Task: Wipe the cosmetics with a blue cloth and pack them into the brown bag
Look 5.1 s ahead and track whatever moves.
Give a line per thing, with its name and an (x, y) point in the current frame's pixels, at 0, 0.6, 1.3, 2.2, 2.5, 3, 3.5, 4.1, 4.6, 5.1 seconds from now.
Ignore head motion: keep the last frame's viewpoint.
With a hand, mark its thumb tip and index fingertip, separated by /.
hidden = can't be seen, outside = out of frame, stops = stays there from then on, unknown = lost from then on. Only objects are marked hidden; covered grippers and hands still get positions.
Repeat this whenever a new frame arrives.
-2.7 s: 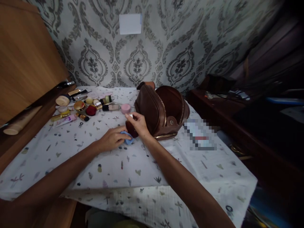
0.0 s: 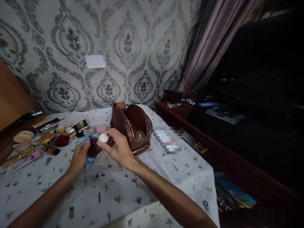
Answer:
blue cloth: (88, 151) (122, 128) (119, 131) (119, 131) (120, 131) (113, 134) (99, 148) (89, 147) (90, 153) (92, 154)
dark red bottle with white cap: (96, 146) (144, 111) (130, 118) (127, 119) stops
left hand: (91, 139)/(94, 145) (126, 128)/(126, 123) (123, 130)/(124, 125) (124, 130)/(125, 124) (125, 130)/(125, 124) (116, 131)/(116, 126) (97, 154)/(99, 138) (90, 144)/(91, 142) (94, 144)/(95, 145) (98, 145)/(97, 148)
right hand: (97, 142)/(99, 139) (141, 109)/(143, 109) (129, 116)/(129, 114) (128, 121)/(126, 119) (127, 119)/(125, 119) (131, 112)/(127, 110) (97, 152)/(96, 140) (92, 156)/(89, 148) (93, 155)/(93, 152) (97, 150)/(97, 151)

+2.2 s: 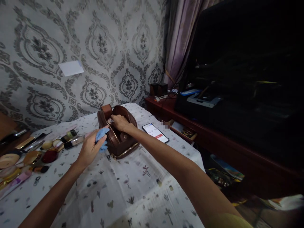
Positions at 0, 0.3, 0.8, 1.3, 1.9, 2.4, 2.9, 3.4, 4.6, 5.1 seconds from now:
blue cloth: (102, 137) (102, 136) (96, 141) (86, 157) (76, 158) (77, 164) (80, 164) (82, 154) (77, 163) (74, 156)
round pink jar: (91, 138) (91, 138) (91, 138) (91, 138) (91, 138) (91, 138) (91, 138) (91, 138) (94, 151) (92, 153)
left hand: (105, 135)/(107, 128) (106, 135)/(108, 128) (98, 137)/(100, 132) (85, 164)/(86, 146) (76, 155)/(78, 152) (80, 155)/(83, 155) (84, 154)/(85, 157) (85, 142)/(86, 146) (84, 156)/(84, 146) (77, 152)/(79, 149)
right hand: (113, 124)/(112, 122) (112, 122)/(111, 122) (112, 115)/(109, 113) (83, 162)/(82, 150) (80, 167)/(76, 159) (82, 165)/(82, 162) (85, 160)/(85, 160) (89, 158)/(86, 158) (87, 160)/(88, 145) (83, 165)/(86, 151)

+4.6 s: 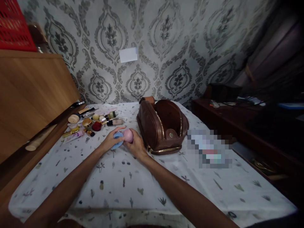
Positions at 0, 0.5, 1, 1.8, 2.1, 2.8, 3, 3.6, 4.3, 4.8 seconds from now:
blue cloth: (117, 140) (117, 134) (116, 135) (117, 135) (114, 135) (117, 137) (117, 138) (117, 138) (117, 135) (118, 135)
round pink jar: (128, 136) (127, 137) (129, 135) (126, 139) (125, 139) (131, 135) (129, 134) (127, 137) (123, 144) (125, 142)
left hand: (125, 137)/(124, 129) (120, 131)/(121, 129) (120, 136)/(121, 136) (121, 135)/(122, 131) (119, 130)/(119, 129) (121, 134)/(121, 134) (122, 136)/(124, 130) (121, 138)/(121, 134) (119, 138)/(121, 133) (122, 138)/(124, 134)
right hand: (124, 141)/(127, 129) (121, 144)/(125, 133) (122, 142)/(126, 131) (120, 146)/(122, 133) (119, 147)/(122, 133) (123, 136)/(127, 132) (126, 133)/(124, 133) (125, 136)/(126, 136) (118, 149)/(125, 130) (121, 140)/(123, 138)

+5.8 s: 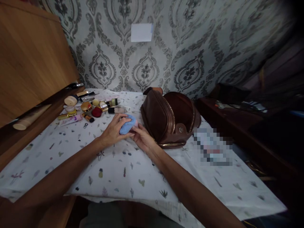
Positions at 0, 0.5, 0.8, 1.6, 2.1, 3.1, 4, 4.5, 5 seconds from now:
blue cloth: (128, 125) (127, 122) (125, 122) (119, 119) (119, 119) (122, 122) (123, 125) (120, 123) (121, 114)
round pink jar: (135, 127) (133, 126) (132, 126) (131, 122) (132, 122) (136, 121) (133, 121) (131, 124) (133, 120)
left hand: (133, 134)/(132, 121) (125, 124)/(130, 122) (124, 124)/(128, 121) (122, 122)/(124, 115) (122, 120)/(124, 116) (126, 123)/(127, 120) (128, 125)/(127, 124) (124, 119)/(123, 120) (129, 109)/(125, 108)
right hand: (131, 126)/(133, 123) (129, 127)/(131, 123) (132, 125)/(132, 123) (134, 123)/(134, 121) (136, 121)/(133, 120) (139, 119)/(138, 118) (131, 124)/(135, 117) (135, 122)/(133, 119) (131, 126)/(134, 111)

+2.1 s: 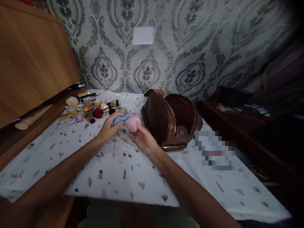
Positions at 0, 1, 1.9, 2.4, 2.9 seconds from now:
blue cloth: (120, 120) (122, 124) (124, 126) (120, 125) (122, 115)
left hand: (123, 121)/(125, 117) (127, 124)/(128, 122) (129, 127)/(127, 125) (125, 120)/(123, 121) (130, 110)/(126, 109)
right hand: (136, 123)/(134, 122) (139, 121)/(138, 119) (132, 126)/(136, 118) (136, 123)/(134, 120) (132, 128)/(135, 113)

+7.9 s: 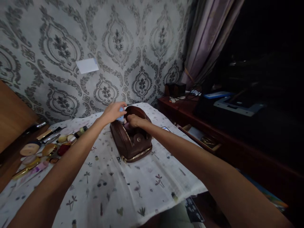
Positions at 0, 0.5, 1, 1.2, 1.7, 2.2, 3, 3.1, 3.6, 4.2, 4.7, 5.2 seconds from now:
blue cloth: (122, 115) (92, 146) (94, 155) (92, 155) hidden hidden (80, 153) (80, 153) (86, 151) (79, 152) (66, 156) (51, 160)
left hand: (124, 113)/(126, 109) (98, 139)/(99, 140) (94, 152)/(97, 152) (93, 152)/(96, 151) (84, 149)/(87, 140) (84, 150)/(85, 139) (79, 148)/(82, 142) (80, 148)/(82, 143) (87, 149)/(89, 148) (80, 151)/(84, 146) (57, 149)/(58, 140) (53, 149)/(53, 139)
right hand: (129, 128)/(127, 123) (126, 113)/(122, 109) (95, 158)/(91, 154) (97, 156)/(94, 153) (96, 159)/(93, 158) (96, 160)/(93, 160) stops

